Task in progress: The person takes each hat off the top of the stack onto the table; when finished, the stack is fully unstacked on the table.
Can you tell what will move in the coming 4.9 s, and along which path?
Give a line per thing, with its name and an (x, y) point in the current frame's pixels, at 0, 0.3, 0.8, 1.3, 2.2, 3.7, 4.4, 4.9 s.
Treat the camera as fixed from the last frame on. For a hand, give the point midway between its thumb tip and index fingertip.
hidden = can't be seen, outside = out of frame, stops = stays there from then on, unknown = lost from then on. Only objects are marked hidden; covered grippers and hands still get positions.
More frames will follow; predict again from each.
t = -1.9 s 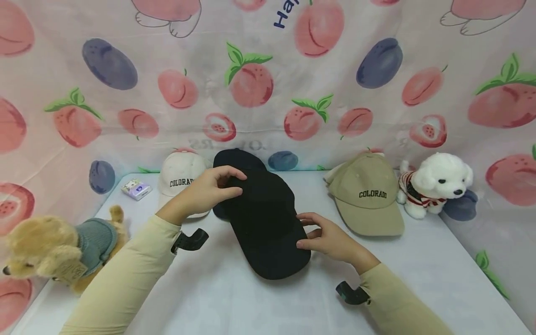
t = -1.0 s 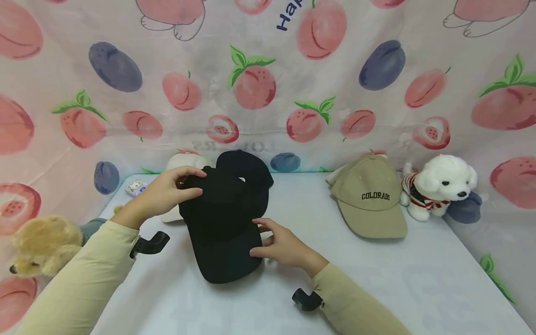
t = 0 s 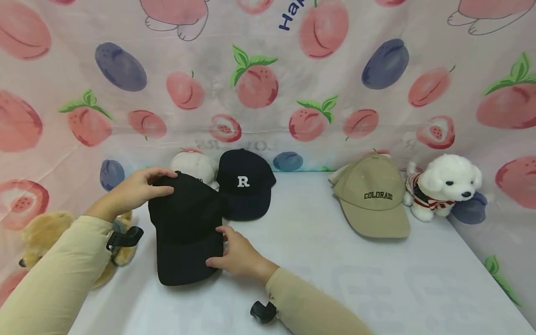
plain black cap: (187, 228) (177, 230) (173, 235) (172, 236) (173, 241) (179, 239) stops
left hand: (180, 182) (172, 184) (169, 188) (171, 191) (173, 196) (213, 187) (274, 206) (308, 205)
right hand: (214, 245) (204, 250) (195, 258) (194, 260) (196, 260) (242, 245) (309, 242) (353, 235)

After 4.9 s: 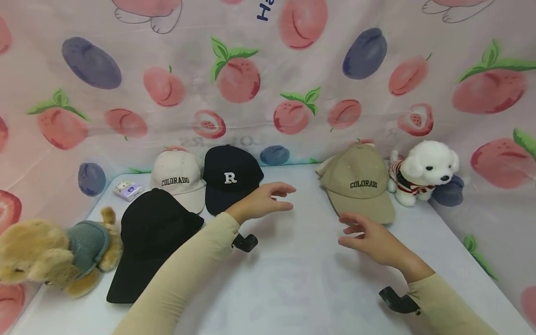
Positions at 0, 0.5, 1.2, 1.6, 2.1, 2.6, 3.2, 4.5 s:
khaki COLORADO cap: (358, 183) (358, 183) (360, 184) (360, 191) (360, 200) (361, 203) (360, 204) (323, 203)
left hand: (295, 198) (324, 188) (336, 183) (336, 182) (340, 182) (342, 186) (338, 188) (295, 182)
right hand: (340, 225) (367, 209) (373, 201) (376, 206) (378, 215) (381, 219) (385, 218) (352, 218)

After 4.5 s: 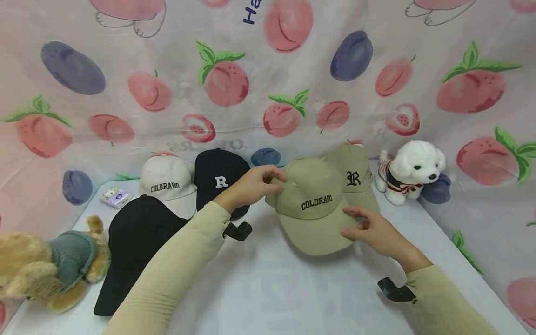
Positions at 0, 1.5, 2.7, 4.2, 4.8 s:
khaki COLORADO cap: (313, 205) (248, 221) (227, 232) (218, 229) (218, 227)
left hand: (286, 185) (225, 189) (213, 191) (203, 187) (209, 184)
right hand: (343, 219) (278, 239) (260, 248) (248, 244) (248, 244)

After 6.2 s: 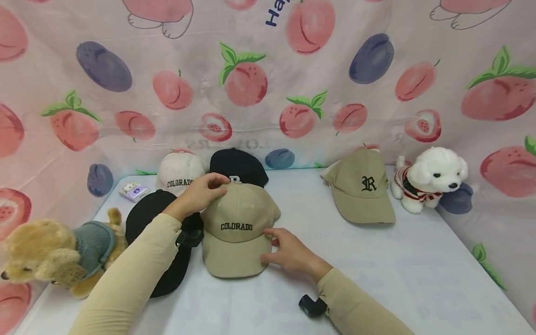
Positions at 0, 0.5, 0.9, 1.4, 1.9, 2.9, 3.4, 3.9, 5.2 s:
left hand: (229, 186) (223, 184) (223, 184) (221, 178) (241, 177) (293, 189) (314, 194) (330, 190) (340, 193)
right hand: (263, 243) (260, 243) (260, 242) (265, 240) (278, 238) (336, 241) (364, 235) (378, 223) (385, 211)

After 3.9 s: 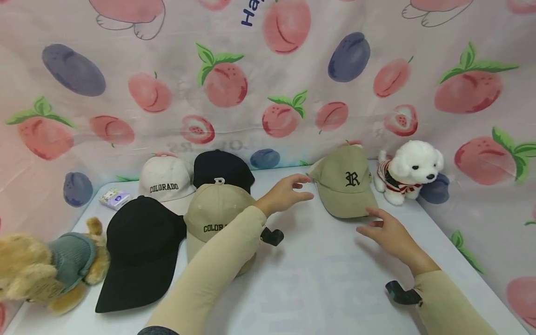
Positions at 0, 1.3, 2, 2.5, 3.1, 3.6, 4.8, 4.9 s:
khaki cap with gothic R: (345, 181) (347, 182) (350, 187) (354, 191) (355, 191) (353, 193) (340, 202) (338, 204)
left hand: (314, 188) (324, 190) (323, 189) (328, 180) (329, 177) (336, 176) (330, 172) (328, 174)
right hand: (362, 218) (368, 205) (373, 213) (375, 219) stops

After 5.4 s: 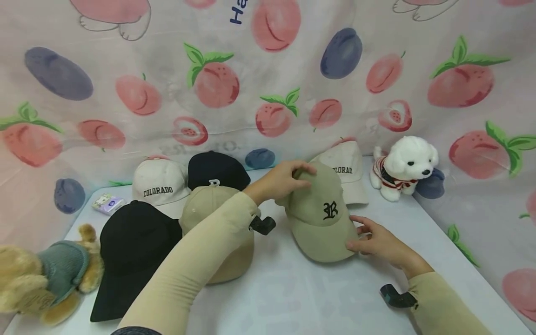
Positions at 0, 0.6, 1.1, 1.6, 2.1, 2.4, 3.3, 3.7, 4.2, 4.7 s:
khaki cap with gothic R: (321, 211) (306, 215) (298, 220) (291, 221) (289, 224) (287, 226) stops
left hand: (315, 178) (301, 178) (294, 182) (288, 183) (287, 185) (284, 187) (277, 189) (275, 187) (273, 184) (266, 185)
right hand: (349, 229) (333, 229) (324, 233) (317, 236) (316, 241) (313, 241) (310, 240) (319, 232) (336, 223) (348, 212)

